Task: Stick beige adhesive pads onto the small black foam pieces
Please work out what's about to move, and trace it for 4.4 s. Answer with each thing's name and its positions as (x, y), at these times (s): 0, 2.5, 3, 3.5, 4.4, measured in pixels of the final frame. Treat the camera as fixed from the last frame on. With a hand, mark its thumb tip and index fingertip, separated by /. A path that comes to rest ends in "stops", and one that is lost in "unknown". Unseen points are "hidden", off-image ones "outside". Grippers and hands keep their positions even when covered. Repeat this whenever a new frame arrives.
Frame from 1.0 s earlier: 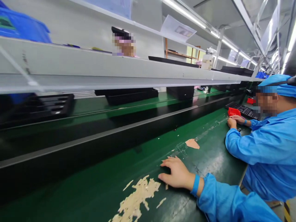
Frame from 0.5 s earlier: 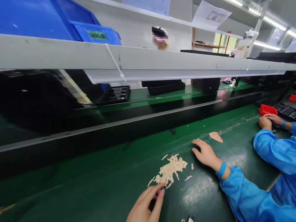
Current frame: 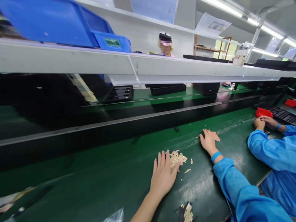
black rectangular piece: hidden (40, 202) (40, 202) (38, 199) (156, 201)

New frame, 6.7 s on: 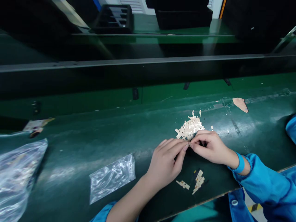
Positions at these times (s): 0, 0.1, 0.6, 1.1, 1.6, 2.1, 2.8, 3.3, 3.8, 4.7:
left hand: (185, 147)/(190, 147) (184, 147)/(190, 147) (186, 144)/(190, 143) (184, 144)/(186, 148) (190, 149)/(191, 152) (181, 142)/(179, 146) (191, 150)/(190, 154) (188, 149)/(191, 151) (191, 147)/(193, 150) (190, 143)/(188, 152)
right hand: (193, 145)/(190, 149) (193, 145)/(190, 149) (197, 144)/(195, 148) (196, 142)/(194, 144) (195, 147)/(191, 152) (193, 139)/(190, 134) (192, 147)/(194, 148) (191, 145)/(193, 145) (193, 144)/(194, 146) (189, 149)/(192, 148)

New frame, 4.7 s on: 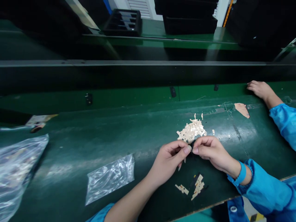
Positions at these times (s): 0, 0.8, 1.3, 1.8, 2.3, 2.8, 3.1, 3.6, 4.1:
black rectangular piece: hidden (172, 148) (176, 141) (177, 144) (183, 149) (183, 144) (186, 146) (188, 149) (189, 149)
small black adhesive pad with beige backing: (192, 148) (194, 142) (195, 140) (188, 130) (190, 132) (194, 140) (193, 141) stops
left hand: (192, 146)/(189, 155) (174, 151)/(169, 144) (178, 151)/(179, 148) (177, 141)/(177, 142) (188, 153)/(184, 155) (186, 151)/(187, 158) (189, 155)/(189, 144) (190, 157)/(189, 145) (190, 157)/(189, 139)
right hand: (191, 152)/(194, 152) (193, 145)/(195, 145) (194, 144)/(196, 145) (189, 155)/(190, 130) (192, 150)/(192, 132) (193, 143)/(194, 145) (193, 146)/(193, 147) stops

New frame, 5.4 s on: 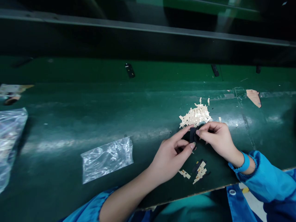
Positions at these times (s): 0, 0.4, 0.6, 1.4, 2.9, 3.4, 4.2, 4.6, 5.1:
right hand: (198, 132)/(199, 136) (197, 134)/(198, 135) (197, 134)/(198, 135) (197, 133)/(199, 135) (195, 136)/(198, 135) (194, 138)/(198, 137) (191, 142)/(198, 135) (194, 144)/(198, 146) (195, 141)/(198, 147)

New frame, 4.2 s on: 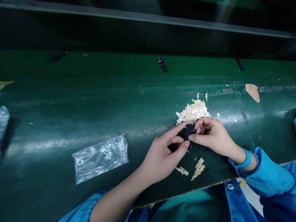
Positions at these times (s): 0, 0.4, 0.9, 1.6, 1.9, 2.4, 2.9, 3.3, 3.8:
black rectangular piece: (189, 133) (189, 133) (189, 136) (190, 139) (189, 139) (189, 141) (189, 142) (188, 142) (190, 135)
left hand: (187, 143)/(188, 123) (189, 143)/(189, 123) (188, 140)/(191, 121) (187, 143)/(193, 129) (188, 142)/(195, 128) (186, 143)/(194, 131) stops
right hand: (188, 139)/(196, 132) (191, 141)/(195, 143) (192, 139)/(195, 144) (191, 142)/(198, 140) (192, 145)/(196, 137) (197, 136)/(202, 134) (197, 133)/(201, 133) (196, 128)/(200, 125) (189, 138)/(198, 138)

